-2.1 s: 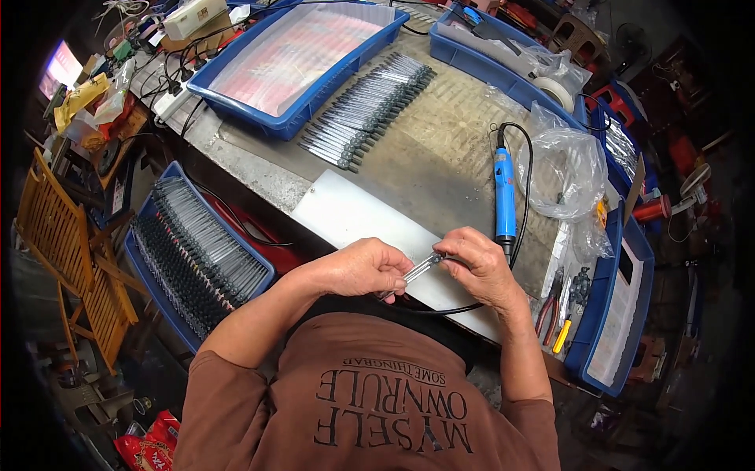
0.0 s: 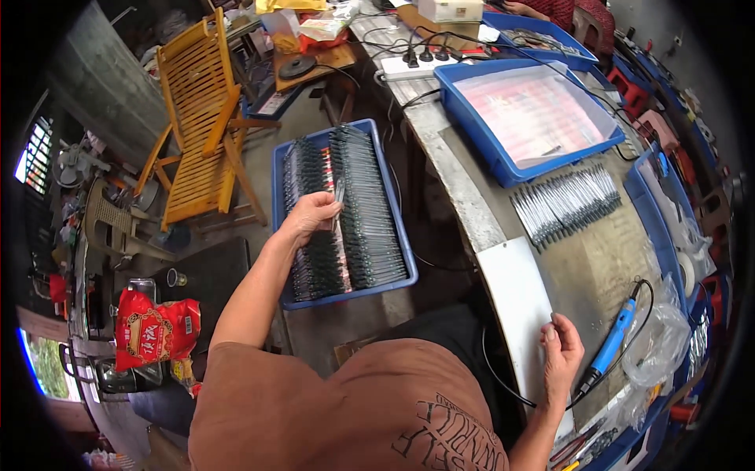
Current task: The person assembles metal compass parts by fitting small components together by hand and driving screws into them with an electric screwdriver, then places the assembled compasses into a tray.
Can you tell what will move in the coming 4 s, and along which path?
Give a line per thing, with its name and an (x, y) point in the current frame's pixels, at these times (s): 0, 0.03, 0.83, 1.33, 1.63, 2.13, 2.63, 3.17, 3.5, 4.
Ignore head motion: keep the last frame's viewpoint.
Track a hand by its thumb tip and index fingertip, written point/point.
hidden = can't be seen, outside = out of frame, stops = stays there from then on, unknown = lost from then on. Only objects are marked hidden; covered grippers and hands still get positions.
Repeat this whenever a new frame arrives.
silver metal compass: (337, 207) (335, 208) (333, 212) (318, 204) (294, 204) (287, 193) (311, 168) (342, 135) stops
left hand: (343, 204)/(344, 206) (338, 205)/(338, 206) (338, 209)/(331, 213) (321, 196)/(317, 200) (300, 187)/(295, 196) (297, 185)/(292, 191) (322, 164)/(320, 167) (350, 134)/(346, 135) (352, 138)/(349, 137) (349, 144)/(343, 137)

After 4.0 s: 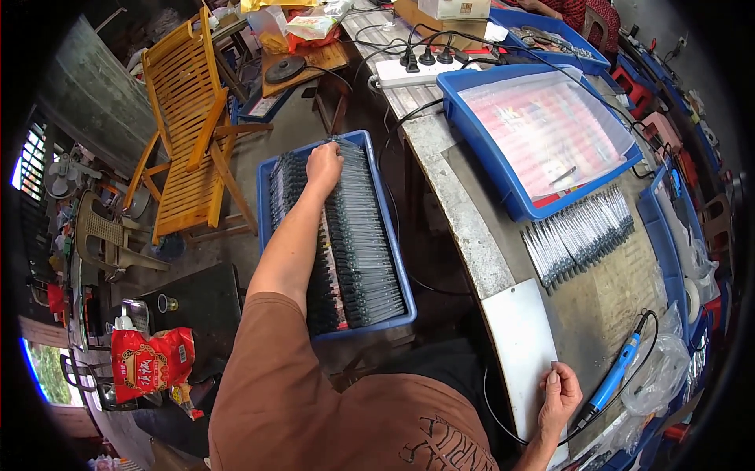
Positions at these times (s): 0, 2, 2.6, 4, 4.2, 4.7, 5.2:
blue electric screwdriver: (616, 374) (616, 374) (616, 374) (638, 436) (635, 436) (631, 433) (629, 435)
left hand: (342, 157)/(335, 149) (331, 156)/(330, 150) (345, 168)/(342, 155) (468, 278)/(481, 259) (502, 297)/(520, 281) (535, 259)/(544, 254) (551, 239)/(560, 233)
right hand: (553, 371)/(553, 363) (551, 368)/(551, 362) (563, 390)/(566, 381) (630, 432)/(645, 417) (636, 431)/(647, 418) (630, 433)/(644, 413) (627, 433)/(642, 413)

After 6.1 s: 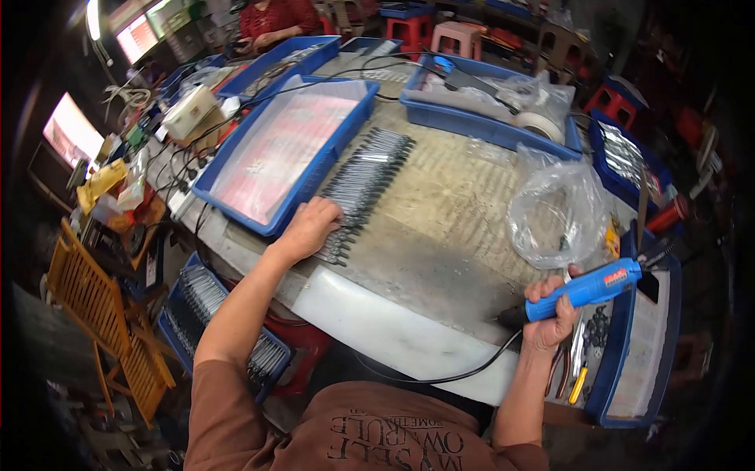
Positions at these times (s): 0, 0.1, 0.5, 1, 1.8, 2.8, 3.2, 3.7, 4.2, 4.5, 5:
silver metal compass: (329, 220) (343, 220) (403, 257) (402, 258) (403, 255) (406, 257) (415, 263) stops
left hand: (339, 227)/(340, 219) (348, 232)/(349, 224) (404, 261)/(408, 253) (438, 292)/(452, 270) (443, 304)/(452, 274) (410, 261)/(412, 251) (419, 267)/(420, 257) (422, 266)/(420, 259) stops

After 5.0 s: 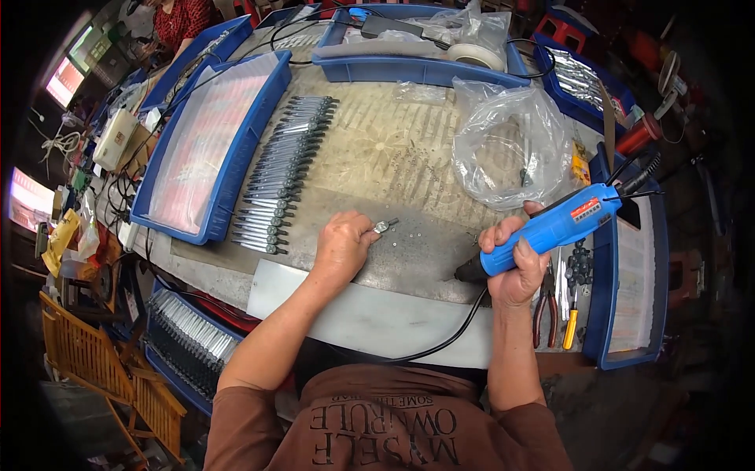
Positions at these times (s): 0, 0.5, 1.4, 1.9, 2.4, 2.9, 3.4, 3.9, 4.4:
blue electric screwdriver: (547, 231) (485, 169) (441, 160) (426, 156) (462, 175) (497, 186) (480, 187) (467, 184) (449, 176)
silver metal compass: (368, 233) (370, 234) (369, 236) (367, 235) (367, 235) (378, 249) stops
left hand: (375, 235)/(368, 230) (382, 236)/(377, 232) (384, 238)/(380, 237) (381, 236)/(381, 238) (375, 237)/(379, 234) (387, 256)/(385, 248) (388, 256)/(387, 249) (388, 255)/(387, 249) (384, 254)/(388, 255)
right hand: (522, 243)/(528, 198) (430, 182)/(457, 143) (390, 181)/(414, 145) (370, 193)/(386, 161) (400, 190)/(428, 152) (438, 192)/(467, 159) (421, 201)/(447, 164) (410, 202)/(434, 165) (385, 209)/(403, 174)

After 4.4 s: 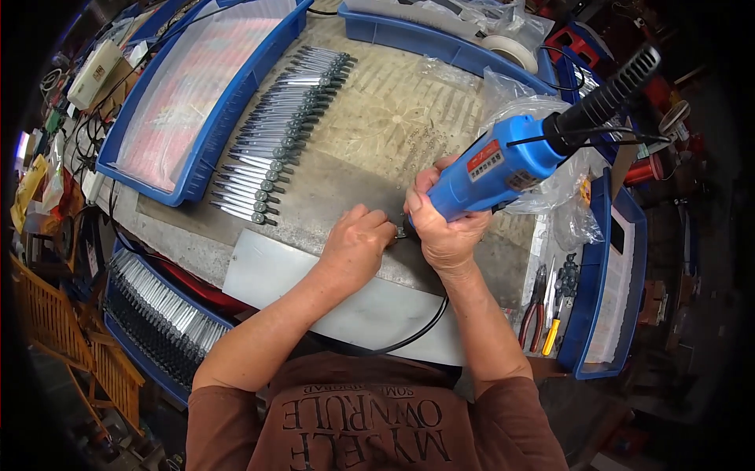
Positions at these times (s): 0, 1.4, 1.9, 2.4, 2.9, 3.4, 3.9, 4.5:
blue electric screwdriver: (486, 174) (552, 215) (547, 209) (554, 205) (556, 207) (559, 207) (564, 213) (556, 213)
silver metal compass: (380, 234) (370, 265) stops
silver metal compass: hidden (247, 217) (240, 217) (249, 209) (334, 219) (357, 212) (362, 213) (349, 214)
left hand: (383, 238)/(388, 240) (265, 220)/(267, 213) (246, 218)/(246, 214) (254, 217)/(251, 209) (340, 220)/(338, 212) (357, 214)/(360, 205) (369, 215)/(365, 204) (358, 219)/(355, 208)
right hand: (408, 194)/(436, 160) (514, 205)/(539, 179) (515, 199)/(536, 171) (524, 194)/(540, 166) (526, 194)/(545, 168) (527, 196)/(544, 171) (533, 202)/(552, 177) (520, 204)/(537, 177)

